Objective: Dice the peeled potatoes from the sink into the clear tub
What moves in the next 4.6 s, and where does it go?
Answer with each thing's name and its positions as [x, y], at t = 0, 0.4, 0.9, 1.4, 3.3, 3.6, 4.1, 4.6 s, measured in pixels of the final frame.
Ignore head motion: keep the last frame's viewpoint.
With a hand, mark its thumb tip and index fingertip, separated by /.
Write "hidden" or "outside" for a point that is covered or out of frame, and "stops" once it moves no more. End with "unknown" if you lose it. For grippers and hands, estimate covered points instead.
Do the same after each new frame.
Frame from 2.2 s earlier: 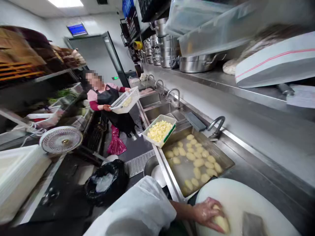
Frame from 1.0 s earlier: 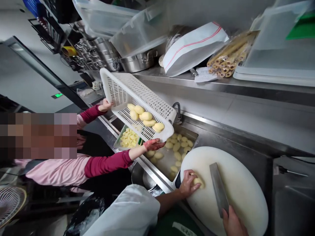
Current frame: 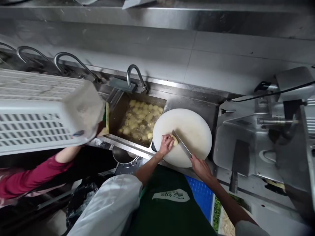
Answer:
steel cleaver with black handle: [183, 145] [184, 148] [176, 143] [174, 136] [173, 127] [175, 133] [171, 127] [162, 131]
peeled potato: [174, 141] [174, 142] [172, 143] [174, 142] [173, 136] [173, 134] [165, 139] [165, 142]
left hand: [173, 141]/[173, 139] [173, 141]/[174, 139] [171, 139]/[172, 138] [174, 141]/[175, 139] [178, 134]/[174, 131] [179, 130]/[177, 128] [160, 141]/[160, 140] [164, 143]/[167, 143]
right hand: [192, 159]/[192, 160] [196, 164]/[196, 165] [186, 157]/[186, 155] [183, 151]/[184, 150] [179, 142]/[179, 139] [180, 142]/[178, 138] [176, 144]/[178, 141] [168, 147]/[169, 146]

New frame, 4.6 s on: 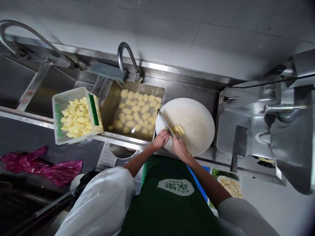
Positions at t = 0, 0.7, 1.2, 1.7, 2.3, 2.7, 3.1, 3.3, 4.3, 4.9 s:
steel cleaver with black handle: [166, 124] [197, 130] [192, 126] [186, 124] [184, 122] [174, 122] [173, 122] [172, 121] [208, 136] [194, 136]
peeled potato: [170, 135] [170, 135] [184, 133] [170, 134] [180, 131] [171, 135] [170, 134] [170, 135] hidden hidden
left hand: [169, 137]/[172, 136] [176, 131]/[185, 131] [186, 134]/[185, 133] [166, 136]/[173, 131] [181, 134]/[183, 131] [168, 138]/[167, 136] [168, 138]/[167, 136] [167, 137]/[167, 136] [177, 140]/[182, 127] [196, 135]/[198, 127]
right hand: [174, 141]/[174, 139] [201, 144]/[201, 144] [195, 143]/[195, 143] [190, 140]/[189, 139] [189, 139]/[189, 138] [180, 140]/[179, 139] [178, 139]/[179, 137] [177, 139]/[177, 138] [208, 148]/[212, 151] [191, 146]/[193, 148]

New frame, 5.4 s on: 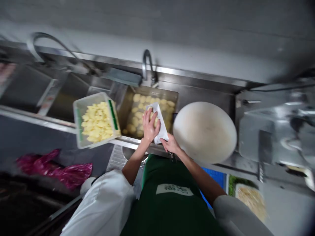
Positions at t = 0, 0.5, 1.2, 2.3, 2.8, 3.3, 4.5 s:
steel cleaver with black handle: [159, 126] [152, 120] [236, 205] hidden hidden [216, 150] [215, 156]
handful of potato chunks: [154, 121] [99, 121] hidden hidden hidden hidden hidden
peeled potato: hidden hidden hidden hidden hidden [169, 121] [201, 143]
peeled potato: hidden hidden hidden hidden hidden [176, 124] [199, 125]
left hand: [160, 121]/[159, 113] [102, 115]/[103, 114] [160, 150]/[160, 149] [158, 129]/[156, 128] unknown
right hand: [160, 139]/[162, 138] [158, 136]/[160, 136] [224, 227]/[223, 229] unknown

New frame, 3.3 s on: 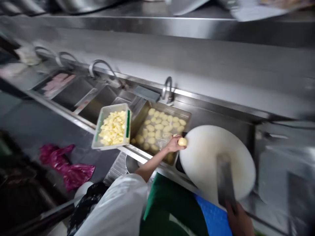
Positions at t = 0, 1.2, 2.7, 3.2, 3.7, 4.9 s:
steel cleaver with black handle: [225, 180] [225, 187] [229, 190] [225, 186] [222, 176] [230, 184]
peeled potato: [176, 138] [210, 169] hidden [217, 174] [204, 169] [218, 170]
peeled potato: [183, 142] [206, 147] stops
left hand: [185, 147]/[184, 142] [209, 172]/[211, 171] [238, 191]/[225, 180] [242, 179]/[230, 175] [200, 169]/[199, 166] [215, 174]/[222, 168]
right hand: [226, 199]/[222, 200] [251, 225]/[247, 223] [236, 203]/[233, 205] [234, 200]/[233, 202] [237, 203]/[237, 206] [239, 212]/[238, 214]

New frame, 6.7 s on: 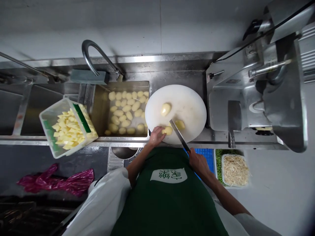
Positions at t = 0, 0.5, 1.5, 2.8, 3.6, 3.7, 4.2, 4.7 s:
steel cleaver with black handle: [179, 136] [177, 140] [169, 140] [171, 122] [164, 113] [168, 114] [166, 119] [179, 124]
peeled potato: [166, 109] [166, 109] [166, 109] [165, 123] [166, 120] [169, 122] [166, 128] [166, 125]
left hand: [166, 132]/[165, 129] [167, 137]/[166, 135] [159, 108]/[159, 106] [168, 124]/[170, 123] [166, 120]/[168, 118] [170, 121]/[171, 118] [168, 127]/[169, 125] [169, 125]/[168, 123]
right hand: [188, 153]/[189, 154] [187, 157]/[188, 159] [184, 154]/[185, 154] [180, 141]/[181, 142] [171, 124]/[172, 125] [175, 124]/[176, 127] [172, 135]/[172, 134] [185, 138]/[186, 139]

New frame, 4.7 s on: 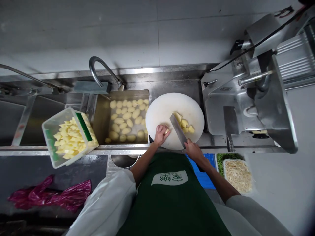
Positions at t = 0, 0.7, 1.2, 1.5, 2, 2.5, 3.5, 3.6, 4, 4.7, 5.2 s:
steel cleaver with black handle: [179, 130] [168, 135] [181, 135] [178, 133] [171, 129] [167, 132] [176, 136] [175, 135] [169, 137] [175, 131] [165, 129]
left hand: [169, 131]/[168, 130] [166, 134]/[168, 133] [164, 134]/[168, 128] [168, 136]/[165, 133] [164, 137]/[165, 136] [165, 138]/[166, 138] [159, 128]/[162, 125] [161, 136]/[164, 132] [162, 135]/[164, 133] [158, 133]/[163, 129] [163, 141]/[162, 140]
right hand: [185, 144]/[186, 145] [175, 148]/[175, 150] [188, 151]/[188, 152] [185, 149]/[185, 151] [178, 145]/[180, 147] [174, 146]/[176, 148] [185, 151]/[186, 152] [184, 150]/[185, 152] [180, 152]/[181, 152] [183, 146]/[185, 147] [175, 144]/[175, 145]

